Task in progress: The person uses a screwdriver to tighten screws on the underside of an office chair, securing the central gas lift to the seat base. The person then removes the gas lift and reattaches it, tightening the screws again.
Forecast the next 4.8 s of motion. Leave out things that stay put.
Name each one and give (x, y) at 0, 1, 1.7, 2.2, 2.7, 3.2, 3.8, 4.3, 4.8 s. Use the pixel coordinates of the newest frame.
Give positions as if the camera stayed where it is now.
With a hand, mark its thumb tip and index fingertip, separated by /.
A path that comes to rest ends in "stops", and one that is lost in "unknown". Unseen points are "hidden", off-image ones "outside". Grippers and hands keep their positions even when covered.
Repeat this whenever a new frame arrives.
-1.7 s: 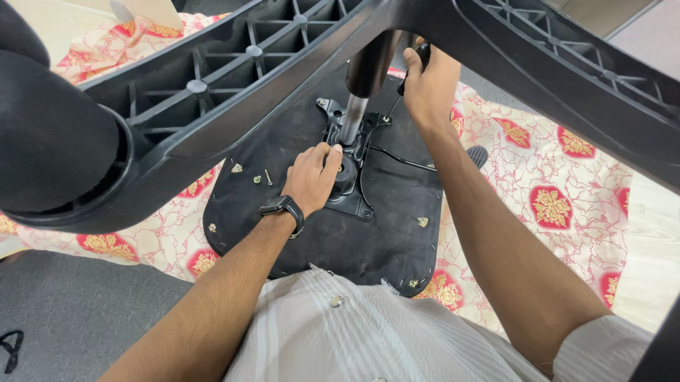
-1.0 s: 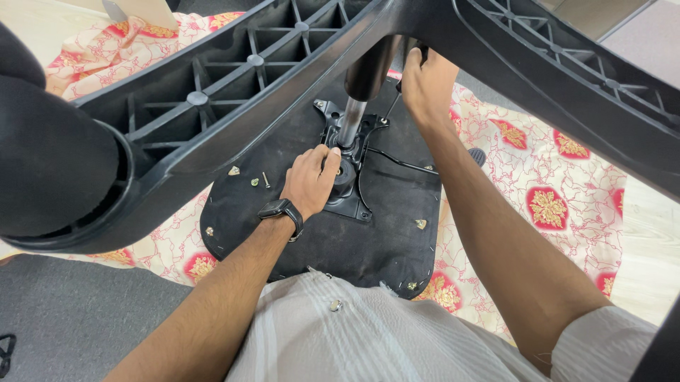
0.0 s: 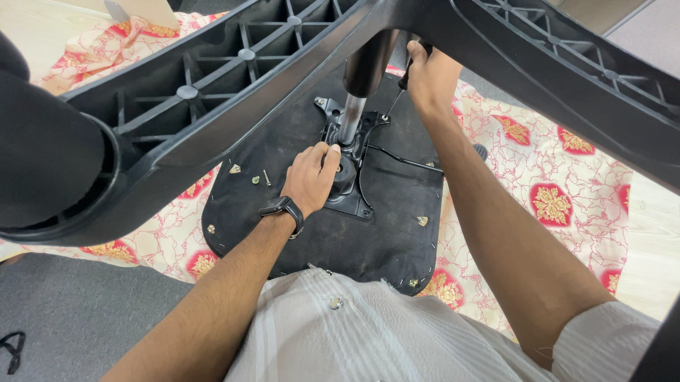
right hand: (410, 45)/(421, 43) (419, 46)/(427, 43) (407, 45)/(413, 36) (413, 42)/(418, 34) (420, 45)/(421, 44) (411, 35)/(411, 36) (412, 46)/(414, 34) (407, 40)/(414, 61) (414, 44)/(437, 31)

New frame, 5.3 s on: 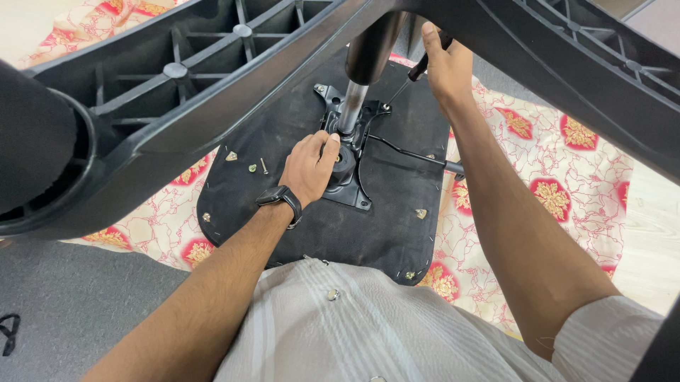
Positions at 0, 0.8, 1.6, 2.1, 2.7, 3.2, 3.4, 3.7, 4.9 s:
right hand: (429, 27)/(427, 47) (415, 37)/(424, 25) (418, 34)/(422, 27) (429, 28)/(422, 38) (432, 31)/(441, 31) (435, 52)/(431, 62) (410, 30)/(426, 56) (416, 47)/(422, 37) (432, 43)/(436, 26)

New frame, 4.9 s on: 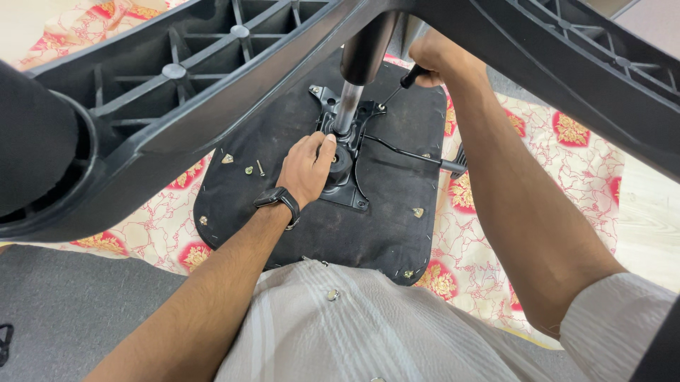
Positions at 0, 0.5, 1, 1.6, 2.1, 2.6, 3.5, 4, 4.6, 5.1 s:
right hand: (429, 46)/(433, 29) (410, 74)/(423, 68) (418, 40)/(421, 53) (408, 75)/(414, 63) (411, 44)/(423, 26) (422, 58)/(422, 36) (415, 56)/(415, 64) (420, 65)/(417, 73) (405, 48)/(421, 56) (413, 76)/(414, 59)

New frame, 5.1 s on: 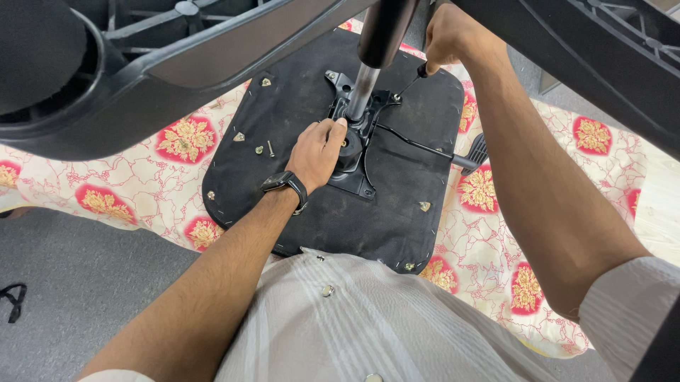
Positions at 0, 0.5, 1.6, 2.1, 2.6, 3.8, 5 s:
right hand: (432, 69)/(434, 51) (448, 41)/(448, 36) (431, 72)/(436, 59) (446, 45)/(439, 38) (446, 38)/(438, 42) (429, 47)/(434, 42) outside/(422, 10)

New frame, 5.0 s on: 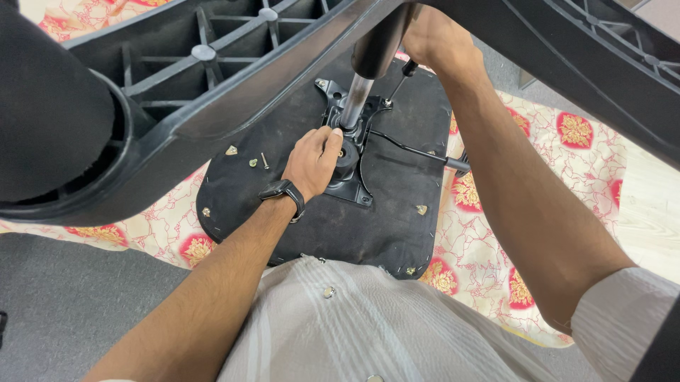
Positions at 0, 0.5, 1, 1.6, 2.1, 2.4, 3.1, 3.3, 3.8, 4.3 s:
right hand: (397, 11)/(405, 20) (427, 50)/(416, 23) (428, 35)/(422, 45) (413, 67)/(432, 44) (426, 49)/(421, 49) (410, 70)/(422, 58) (427, 58)/(432, 30) (414, 39)/(430, 29) (439, 52)/(437, 45) (430, 51)/(447, 51)

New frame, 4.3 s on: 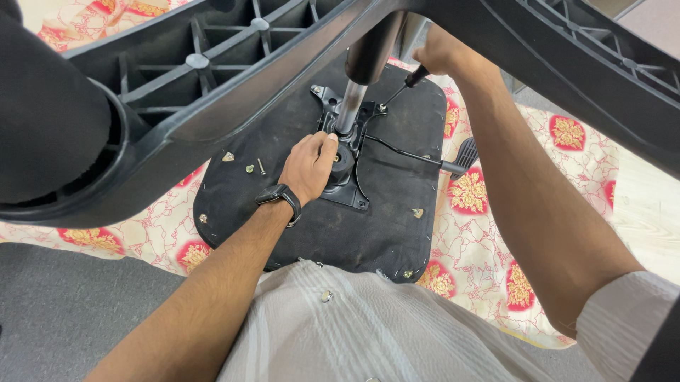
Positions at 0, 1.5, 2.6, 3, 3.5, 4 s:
right hand: (424, 54)/(440, 54) (431, 62)/(444, 68) (412, 79)/(419, 40) (425, 41)/(427, 50) (395, 70)/(423, 39) (416, 75)/(423, 41)

